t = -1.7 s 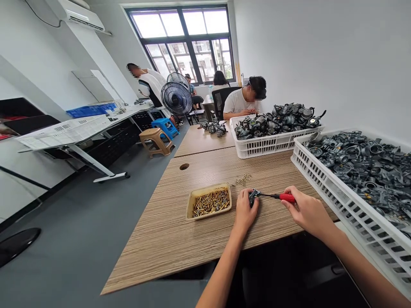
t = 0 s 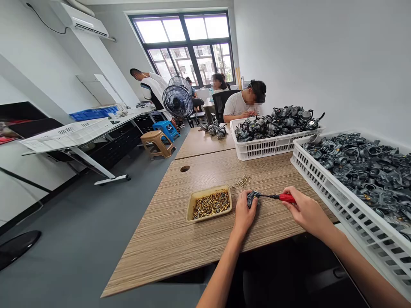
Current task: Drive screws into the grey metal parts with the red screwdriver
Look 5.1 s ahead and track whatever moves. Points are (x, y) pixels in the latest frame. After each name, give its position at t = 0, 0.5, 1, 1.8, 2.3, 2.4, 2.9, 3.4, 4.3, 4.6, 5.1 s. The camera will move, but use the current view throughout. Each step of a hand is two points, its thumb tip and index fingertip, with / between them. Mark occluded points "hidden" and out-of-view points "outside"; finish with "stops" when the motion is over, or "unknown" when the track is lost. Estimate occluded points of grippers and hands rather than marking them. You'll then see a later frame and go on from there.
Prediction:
red-handled screwdriver: (281, 198) (280, 197) (281, 198) (281, 197) (281, 197) (281, 198) (281, 198) (283, 197) (289, 192) (287, 193) (285, 197)
right hand: (285, 200)/(284, 199) (285, 201)/(284, 199) (285, 201)/(285, 201) (284, 200)/(285, 200) (284, 201)/(285, 201) (284, 201)/(285, 201) (283, 199)/(286, 201) (285, 198)/(288, 199) (290, 195)/(294, 193) (289, 196)/(292, 194) (286, 202)/(287, 198)

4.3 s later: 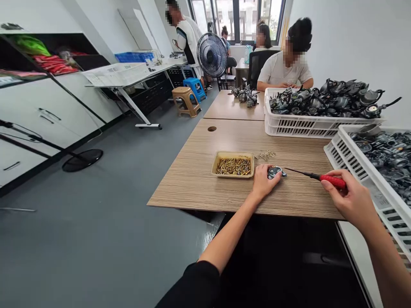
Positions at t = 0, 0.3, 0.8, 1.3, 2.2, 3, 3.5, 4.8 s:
red-handled screwdriver: (320, 178) (319, 178) (315, 182) (312, 183) (310, 183) (307, 182) stops
right hand: (322, 181)/(325, 181) (321, 182)/(323, 181) (316, 186)/(315, 183) (314, 185)/(312, 186) (312, 187)/(310, 186) (311, 186)/(314, 183) (311, 184)/(317, 186) (309, 184)/(313, 183)

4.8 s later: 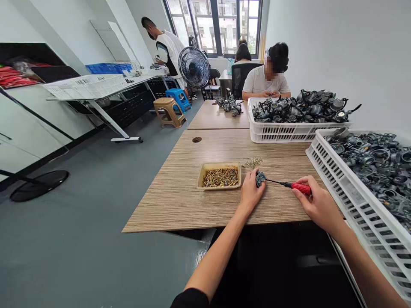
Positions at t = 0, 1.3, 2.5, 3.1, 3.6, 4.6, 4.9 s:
right hand: (294, 189)/(297, 188) (294, 190)/(296, 188) (295, 189)/(297, 188) (293, 191)/(295, 190) stops

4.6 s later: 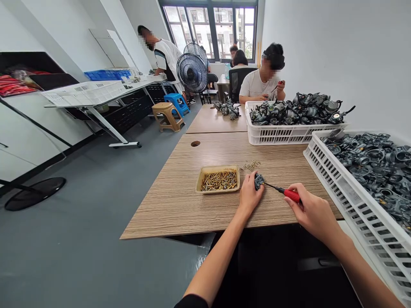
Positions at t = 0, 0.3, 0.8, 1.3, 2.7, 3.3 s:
red-handled screwdriver: (284, 192) (286, 190) (286, 189) (289, 188) (297, 183) (293, 184)
right hand: (287, 196)/(290, 195) (289, 194)/(292, 193) (290, 193)/(293, 192) (290, 191)/(296, 191) (299, 185)/(303, 186) (295, 182)/(298, 185)

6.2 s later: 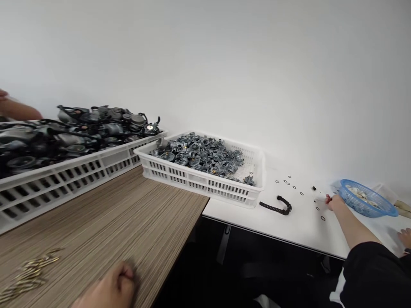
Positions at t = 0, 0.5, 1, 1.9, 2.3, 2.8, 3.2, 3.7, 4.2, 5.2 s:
red-handled screwdriver: hidden hidden hidden hidden hidden (102, 245) (119, 245) (161, 229) (165, 225) (167, 230)
grey metal part: hidden hidden hidden (222, 162) (189, 158) (86, 274) (89, 276) (96, 270) (95, 269) (93, 267)

